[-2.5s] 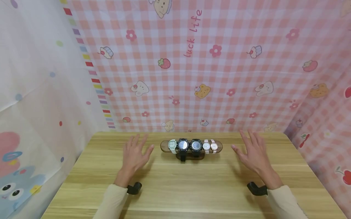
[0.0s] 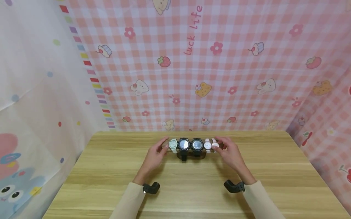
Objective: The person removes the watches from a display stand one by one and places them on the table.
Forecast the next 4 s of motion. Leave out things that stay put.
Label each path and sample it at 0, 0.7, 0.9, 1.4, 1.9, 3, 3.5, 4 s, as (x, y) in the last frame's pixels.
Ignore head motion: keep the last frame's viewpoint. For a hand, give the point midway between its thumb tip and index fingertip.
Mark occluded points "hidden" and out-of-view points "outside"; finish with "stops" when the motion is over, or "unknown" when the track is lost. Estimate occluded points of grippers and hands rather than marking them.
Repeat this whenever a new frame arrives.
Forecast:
rose-gold watch with pale strap: (216, 145) (217, 146) (218, 146) (220, 145) (223, 145) (229, 150) (230, 157) (226, 167)
right hand: (211, 141) (212, 141) (213, 141) (216, 141) (218, 140) (223, 146) (225, 152) (221, 162)

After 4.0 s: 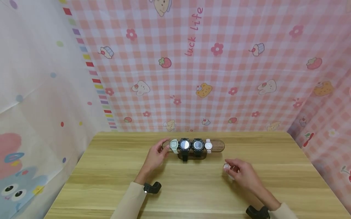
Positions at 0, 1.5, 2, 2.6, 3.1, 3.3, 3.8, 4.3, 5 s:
rose-gold watch with pale strap: (227, 168) (220, 175) (220, 175) (224, 176) stops
right hand: (222, 162) (213, 170) (213, 171) (214, 158) (211, 144) (208, 143) (206, 141) stops

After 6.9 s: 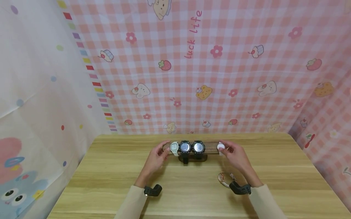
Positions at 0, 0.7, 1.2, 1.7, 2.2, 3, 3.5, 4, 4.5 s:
white round watch with pale pink strap: (221, 147) (227, 148) (231, 149) (228, 152) (216, 161) (208, 171) (206, 174) (204, 176) (205, 177)
right hand: (216, 143) (222, 143) (225, 143) (222, 147) (210, 157) (202, 166) (201, 168) (199, 170) (200, 171)

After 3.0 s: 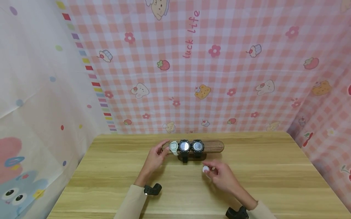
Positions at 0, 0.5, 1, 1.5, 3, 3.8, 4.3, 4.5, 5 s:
white round watch with pale pink strap: (207, 170) (205, 173) (203, 174) (204, 176) (210, 176) stops
right hand: (201, 165) (200, 167) (199, 169) (199, 170) (202, 166) (199, 143) (197, 142) stops

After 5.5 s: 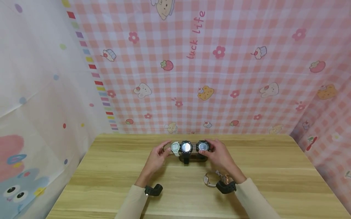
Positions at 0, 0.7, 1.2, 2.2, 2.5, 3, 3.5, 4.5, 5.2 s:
black digital sports watch: (203, 147) (209, 147) (214, 147) (222, 147) (223, 147) (225, 146) (228, 146) (216, 151) (198, 165)
right hand: (200, 144) (206, 144) (211, 143) (218, 143) (219, 143) (220, 142) (223, 141) (210, 147) (192, 161)

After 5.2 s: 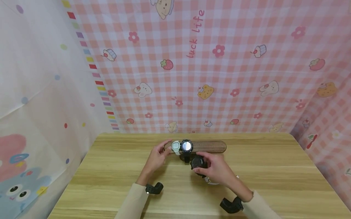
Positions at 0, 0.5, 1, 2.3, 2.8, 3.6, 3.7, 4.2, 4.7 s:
black digital sports watch: (199, 164) (193, 170) (192, 172) (193, 174) (196, 176) stops
right hand: (193, 159) (187, 165) (187, 167) (187, 170) (194, 156) (217, 139) (216, 139) (213, 140) (213, 140)

